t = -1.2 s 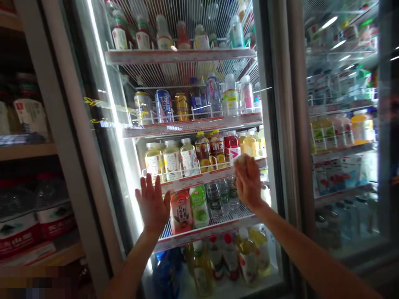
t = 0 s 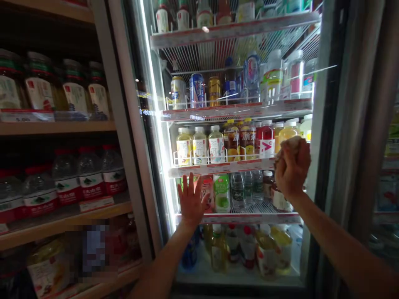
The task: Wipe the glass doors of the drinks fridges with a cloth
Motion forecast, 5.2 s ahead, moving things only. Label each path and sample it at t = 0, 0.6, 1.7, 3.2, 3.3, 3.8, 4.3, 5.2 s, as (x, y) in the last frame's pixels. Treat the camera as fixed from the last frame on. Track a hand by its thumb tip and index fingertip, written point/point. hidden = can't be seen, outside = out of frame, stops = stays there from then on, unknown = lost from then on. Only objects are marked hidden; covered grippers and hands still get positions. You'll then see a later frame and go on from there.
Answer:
crumpled whitish cloth: (291, 147) (243, 168) (244, 218) (213, 176) (217, 175) (178, 133) (167, 108) (163, 99)
left hand: (207, 192)/(201, 176) (208, 199)/(202, 183) (208, 220)/(207, 206) (225, 197)/(214, 177) (229, 186)/(222, 167) (191, 135)/(179, 125) (183, 114)/(174, 104) (182, 106)/(179, 93)
right hand: (274, 166)/(274, 150) (245, 183)/(237, 172) (253, 220)/(240, 213) (219, 192)/(215, 179) (225, 183)/(222, 166) (261, 135)/(261, 120) (261, 135)/(260, 119) (261, 136)/(262, 116)

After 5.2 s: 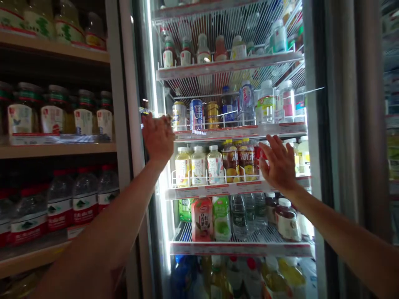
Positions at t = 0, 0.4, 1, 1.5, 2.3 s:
crumpled whitish cloth: (165, 124) (189, 134) (169, 123) (200, 131) (171, 136)
left hand: (182, 129)/(180, 118) (195, 144)/(196, 131) (188, 135)/(184, 121) (205, 141)/(207, 127) (186, 146)/(187, 132)

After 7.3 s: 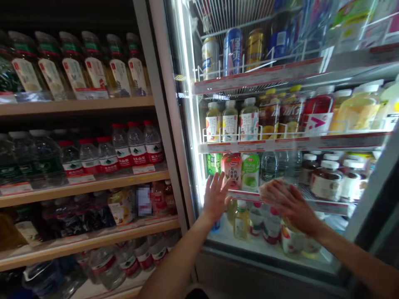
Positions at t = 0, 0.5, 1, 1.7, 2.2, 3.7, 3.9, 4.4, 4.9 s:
crumpled whitish cloth: (269, 190) (247, 177) (232, 163) (212, 186) (237, 174) hidden outside outside outside
left hand: (230, 194)/(230, 179) (222, 195)/(224, 181) (212, 196)/(211, 181) (202, 196)/(196, 180) (218, 181)/(211, 164) (223, 99)/(211, 85) (224, 86)/(208, 70) (223, 88)/(209, 72) (223, 76)/(212, 58)
right hand: (276, 196)/(260, 192) (252, 186)/(240, 181) (234, 184)/(224, 175) (212, 193)/(203, 187) (240, 184)/(229, 177) unknown

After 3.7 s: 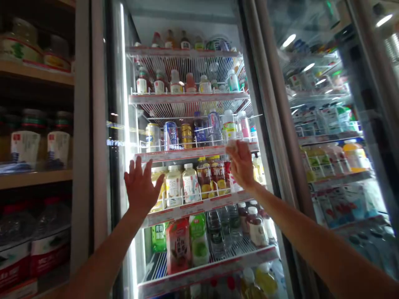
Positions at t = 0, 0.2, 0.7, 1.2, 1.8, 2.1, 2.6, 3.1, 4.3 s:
crumpled whitish cloth: hidden (253, 134) (252, 119) (225, 124) (188, 131) (201, 137) (193, 126) (189, 135) (141, 129)
left hand: (162, 176)/(151, 163) (162, 165)/(149, 152) (161, 167)/(150, 153) (161, 158)/(153, 144) (192, 140)/(189, 125) (199, 140)/(198, 128) (193, 133)/(193, 122) (186, 140)/(186, 127) (160, 138)/(153, 125)

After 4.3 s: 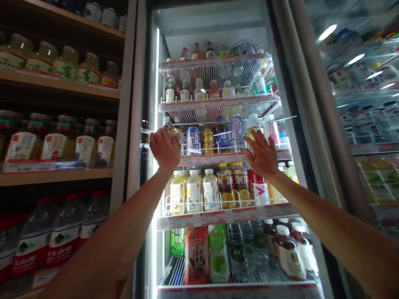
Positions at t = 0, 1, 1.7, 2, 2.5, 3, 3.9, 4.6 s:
crumpled whitish cloth: (170, 133) (178, 137) (199, 157) (217, 161) (213, 167) (195, 162) (169, 155) (202, 180)
left hand: (185, 141)/(179, 129) (187, 148)/(183, 135) (200, 164)/(203, 152) (208, 166)/(212, 151) (206, 170)/(212, 158) (198, 170)/(203, 157) (185, 168)/(186, 153) (197, 187)/(206, 176)

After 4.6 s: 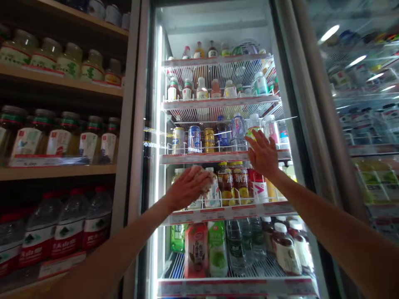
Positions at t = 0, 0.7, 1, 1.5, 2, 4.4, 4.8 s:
crumpled whitish cloth: (203, 178) (212, 178) (172, 152) (200, 183) (212, 205) (258, 163) (261, 172)
left hand: (198, 185)/(206, 174) (203, 185)/(210, 172) (184, 165)/(185, 150) (192, 190)/(199, 177) (206, 205)/(217, 194) (215, 204)/(210, 186) (217, 205)/(211, 187)
right hand: (249, 149)/(244, 138) (249, 149)/(244, 137) (249, 148)/(244, 137) (249, 149)/(245, 138) (251, 150)/(246, 139) (263, 181)/(256, 164) (268, 188)/(261, 171)

